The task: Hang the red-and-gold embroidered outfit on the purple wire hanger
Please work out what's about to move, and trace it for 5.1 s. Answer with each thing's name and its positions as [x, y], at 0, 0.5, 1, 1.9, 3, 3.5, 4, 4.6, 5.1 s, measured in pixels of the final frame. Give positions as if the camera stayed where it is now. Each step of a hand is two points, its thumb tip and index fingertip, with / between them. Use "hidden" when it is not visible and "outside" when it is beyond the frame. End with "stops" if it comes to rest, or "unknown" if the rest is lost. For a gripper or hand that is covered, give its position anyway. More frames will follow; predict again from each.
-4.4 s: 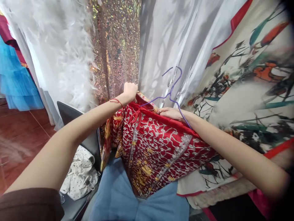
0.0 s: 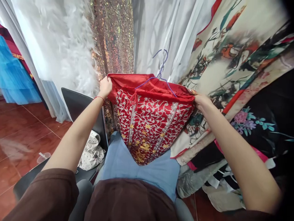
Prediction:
red-and-gold embroidered jacket: [142, 86] [141, 89] [145, 100] [159, 105] [159, 116] [158, 120] [155, 116] [154, 118] [150, 117]
left hand: [111, 76]/[111, 79] [112, 93]/[108, 89] [127, 131]/[125, 135] [176, 86]/[173, 87] [167, 85]/[163, 85] [166, 82]/[167, 75] [177, 98]/[176, 99] [138, 91]/[130, 88] [124, 84]/[125, 89]
right hand: [184, 97]/[183, 97] [195, 89]/[198, 90] [182, 92]/[185, 85] [186, 93]/[184, 89] [178, 111]/[176, 111] [160, 107]/[160, 110] [191, 91]/[190, 100] [170, 101]/[171, 110] [176, 98]/[172, 100]

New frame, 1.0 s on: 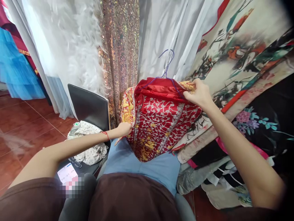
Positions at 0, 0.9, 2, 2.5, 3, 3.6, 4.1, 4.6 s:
red-and-gold embroidered jacket: [149, 98] [162, 104] [162, 114] [161, 119] [158, 115] [158, 117] [153, 115] [152, 113]
left hand: [131, 129]/[129, 132] [180, 85]/[177, 87] [171, 84]/[167, 85] [171, 82]/[171, 75] [180, 98]/[179, 99] [142, 90]/[135, 87] [129, 82]/[130, 87] [145, 100]/[142, 104]
right hand: [186, 92]/[189, 85] [190, 93]/[188, 89] [181, 110]/[179, 110] [164, 106]/[164, 109] [195, 91]/[194, 99] [175, 100]/[174, 108] [180, 97]/[176, 99] unknown

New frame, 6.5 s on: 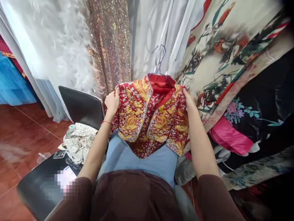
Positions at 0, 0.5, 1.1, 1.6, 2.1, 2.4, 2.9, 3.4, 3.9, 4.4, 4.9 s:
red-and-gold embroidered jacket: [149, 114] [150, 112] [149, 109] stops
left hand: [118, 89]/[118, 97] [134, 133]/[133, 135] [136, 136]/[135, 136] [135, 137]/[136, 139] [138, 139]/[138, 140] [138, 139]/[139, 140] [136, 135]/[137, 137] unknown

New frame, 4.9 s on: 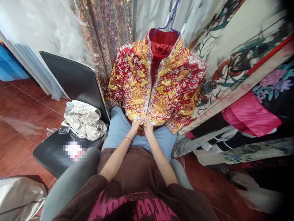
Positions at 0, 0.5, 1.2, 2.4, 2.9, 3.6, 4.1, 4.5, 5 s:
red-and-gold embroidered jacket: [154, 83] [154, 84] [153, 83] [155, 83] [151, 77] [156, 82] [154, 85] [153, 81] [153, 86]
left hand: [144, 119]/[142, 116] [142, 120]/[140, 118] [141, 120]/[140, 120] [141, 120]/[137, 116] [147, 109]/[142, 109] [151, 87]/[150, 84] [142, 43]/[138, 38] [140, 26]/[135, 38] [126, 50]/[118, 56]
right hand: [144, 118]/[147, 117] [142, 120]/[144, 120] [141, 120]/[141, 123] [151, 82]/[148, 87] [149, 74]/[147, 80] [153, 54]/[147, 63] [186, 53]/[189, 49] [190, 48]/[188, 54] [198, 66]/[194, 71]

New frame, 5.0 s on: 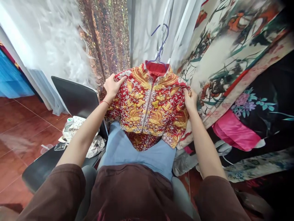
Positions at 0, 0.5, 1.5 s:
left hand: [124, 75]/[118, 79] [116, 102]/[114, 102] [137, 72]/[133, 73]
right hand: [185, 88]/[183, 91] [175, 121]/[178, 121] [171, 78]/[172, 83]

